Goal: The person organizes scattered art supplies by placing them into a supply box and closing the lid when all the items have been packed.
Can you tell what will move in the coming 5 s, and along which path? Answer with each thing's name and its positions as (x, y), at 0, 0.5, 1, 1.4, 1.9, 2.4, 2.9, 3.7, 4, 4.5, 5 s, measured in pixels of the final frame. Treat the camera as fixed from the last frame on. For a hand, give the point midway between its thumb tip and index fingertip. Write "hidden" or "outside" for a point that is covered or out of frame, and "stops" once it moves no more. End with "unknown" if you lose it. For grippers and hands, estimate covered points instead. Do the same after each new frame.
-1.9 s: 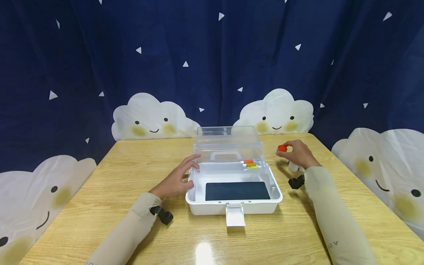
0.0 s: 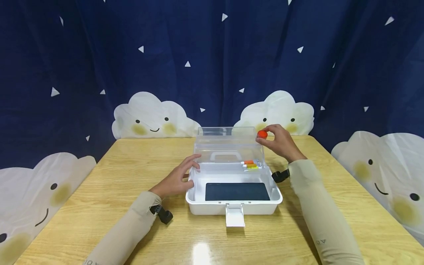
small jar with red lid: (262, 135) (256, 138) (257, 139) stops
right hand: (261, 136) (254, 139) (255, 140) (255, 140) (254, 141) (255, 141) (264, 140) (283, 141) (286, 145) (291, 151) (293, 155)

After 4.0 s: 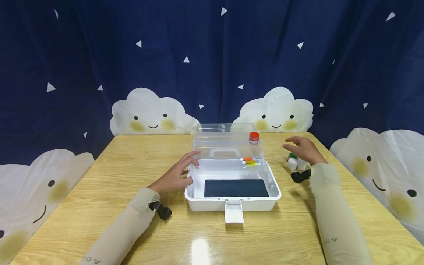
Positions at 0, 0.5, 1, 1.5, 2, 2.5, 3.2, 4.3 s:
small jar with green lid: (292, 156) (292, 156) (292, 156) (291, 156) (291, 156) (289, 157) (287, 149) (272, 130)
right hand: (286, 142) (290, 148) (292, 152) (294, 154) (293, 156) (290, 158) (289, 149) (272, 131)

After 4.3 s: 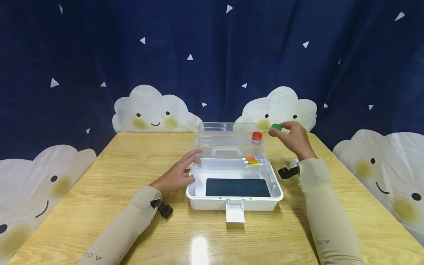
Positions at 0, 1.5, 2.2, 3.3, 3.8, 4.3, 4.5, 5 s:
small jar with green lid: (275, 130) (245, 132) (241, 137) stops
right hand: (275, 131) (245, 132) (242, 136) (239, 136) (245, 133) (255, 133) (260, 133) (270, 135)

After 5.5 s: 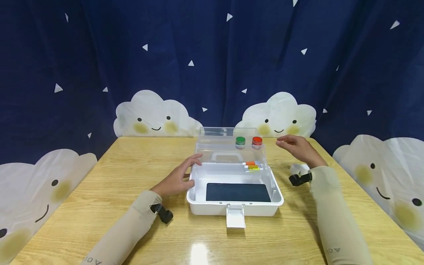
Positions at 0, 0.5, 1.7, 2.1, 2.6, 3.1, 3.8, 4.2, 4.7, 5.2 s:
small jar with white lid: (295, 169) (295, 169) (295, 169) (295, 169) (295, 168) (294, 167) (290, 157) (287, 149) (279, 140) (264, 135)
right hand: (279, 141) (289, 146) (294, 161) (293, 164) (294, 167) (293, 166) (288, 155) (286, 148) (277, 140) (264, 134)

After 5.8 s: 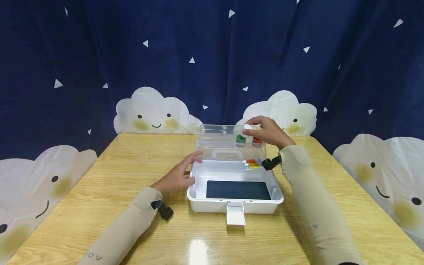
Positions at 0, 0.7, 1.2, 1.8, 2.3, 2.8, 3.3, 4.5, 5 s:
small jar with white lid: (247, 130) (232, 131) (228, 135) (225, 138) stops
right hand: (246, 128) (232, 132) (228, 135) (225, 139) (223, 140) (223, 140) (233, 137) (271, 141) (282, 142)

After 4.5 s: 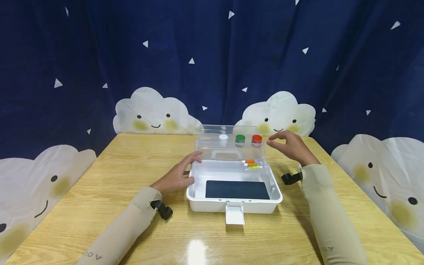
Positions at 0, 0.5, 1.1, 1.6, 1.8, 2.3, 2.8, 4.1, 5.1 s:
right hand: (270, 141) (281, 143) (291, 145) (294, 151) (296, 154) (300, 158) (302, 163) stops

